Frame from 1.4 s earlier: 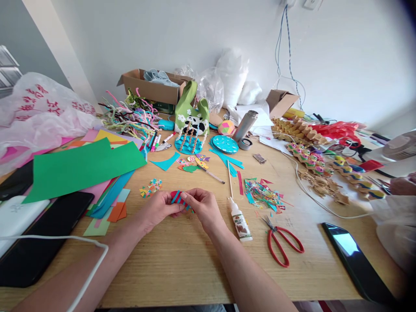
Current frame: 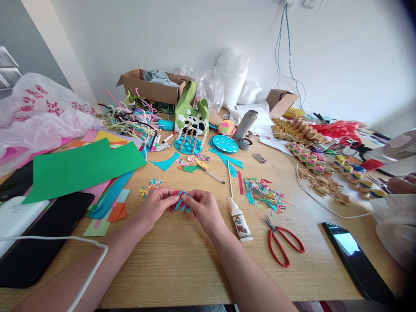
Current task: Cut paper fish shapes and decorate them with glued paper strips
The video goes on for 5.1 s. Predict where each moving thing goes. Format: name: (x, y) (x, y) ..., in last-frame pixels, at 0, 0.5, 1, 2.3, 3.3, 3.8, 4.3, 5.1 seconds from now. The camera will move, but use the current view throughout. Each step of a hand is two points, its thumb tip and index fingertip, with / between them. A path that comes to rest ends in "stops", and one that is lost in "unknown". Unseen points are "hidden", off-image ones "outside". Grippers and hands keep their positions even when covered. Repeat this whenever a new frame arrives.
left hand: (182, 196)/(180, 203) (183, 196)/(180, 201) (182, 196)/(182, 201) (182, 195)/(182, 200) (181, 195)/(181, 200) (181, 195)/(181, 200) (181, 195)/(180, 202) (178, 189)/(177, 187)

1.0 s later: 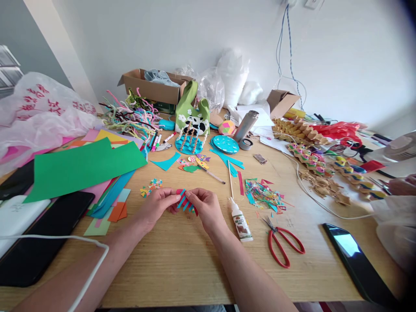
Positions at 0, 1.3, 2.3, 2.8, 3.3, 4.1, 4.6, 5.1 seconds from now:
left hand: (183, 196)/(183, 201) (183, 195)/(182, 200) (182, 194)/(182, 200) (182, 195)/(182, 200) (182, 195)/(181, 201) (179, 189)/(178, 187) stops
right hand: (185, 191)/(185, 198) (179, 198)/(183, 205) (178, 198)/(182, 205) (180, 196)/(183, 206) (179, 198)/(182, 204) (185, 194)/(188, 200) (188, 192)/(191, 200) (227, 174)/(219, 181)

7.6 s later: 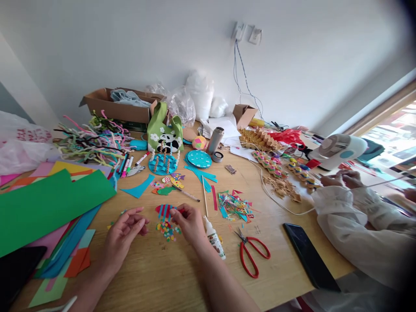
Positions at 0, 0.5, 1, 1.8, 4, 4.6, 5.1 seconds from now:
red paper fish with blue stripes: (165, 211) (177, 207) stops
left hand: (146, 220)/(143, 210) (147, 232)/(151, 221) (156, 244)/(162, 239) (61, 256)/(67, 251) (59, 269)/(68, 248) (68, 262)/(71, 249) (72, 254)/(72, 253)
right hand: (170, 209)/(173, 217) (178, 204)/(180, 212) (184, 202)/(188, 198) (189, 199)/(188, 200) (91, 235)/(88, 246) (95, 239)/(94, 243) (94, 237)/(94, 243)

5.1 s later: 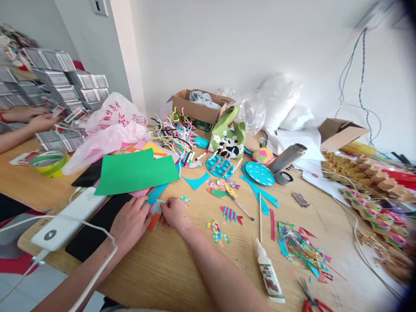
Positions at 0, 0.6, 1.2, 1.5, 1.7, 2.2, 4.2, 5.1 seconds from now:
pink paper strip: hidden (153, 208) (152, 209) (173, 214) (194, 219) (232, 225) (208, 204) (229, 235)
red-handled scissors: (312, 301) (312, 301) (312, 301) (312, 301) (312, 301) (312, 301) (343, 297) (248, 247)
left hand: (149, 212)/(149, 211) (148, 211)/(149, 212) (149, 207)/(147, 207) (170, 209)/(168, 212) (192, 213)/(192, 215) (223, 211)/(232, 225) (209, 206)/(205, 206) (230, 236)/(226, 237)
right hand: (161, 206)/(162, 211) (162, 206)/(160, 212) (168, 200)/(165, 205) (181, 199)/(182, 212) (199, 207)/(201, 219) (248, 227)/(243, 232) (344, 297)/(342, 291) (238, 242)/(243, 240)

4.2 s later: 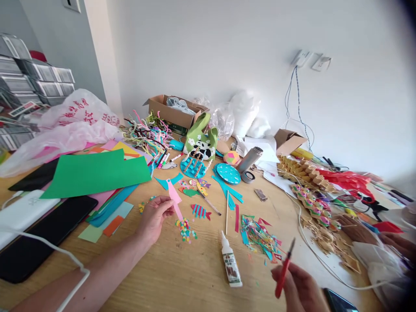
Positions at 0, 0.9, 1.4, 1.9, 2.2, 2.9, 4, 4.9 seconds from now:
pink paper strip: (175, 199) (192, 227) (192, 228) (189, 224) (180, 206) (173, 199) (176, 203) (177, 202)
red-handled scissors: (285, 270) (209, 236) (208, 234) (208, 234) (204, 241) (191, 251) stops
left hand: (175, 201)/(172, 202) (192, 227)/(190, 229) (187, 217)/(192, 227) (191, 225)/(189, 229) (183, 209)/(179, 212) (176, 203)/(175, 203) (181, 207)/(176, 208) (181, 206)/(176, 209)
right hand: (282, 268)/(284, 265) (198, 231)/(204, 230) (199, 229)/(203, 231) (200, 229)/(204, 231) (197, 229)/(197, 239) (177, 244)/(187, 254) stops

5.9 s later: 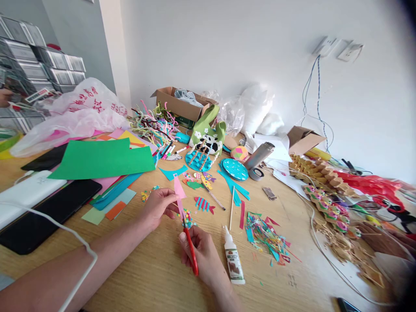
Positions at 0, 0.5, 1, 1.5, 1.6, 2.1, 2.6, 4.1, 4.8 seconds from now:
left hand: (183, 197)/(179, 199) (182, 197)/(179, 199) (182, 197)/(178, 199) (182, 197)/(179, 199) (182, 197)/(179, 199) (184, 198)/(180, 201) (184, 198)/(181, 201) (187, 202)/(184, 208) (188, 203)/(185, 208)

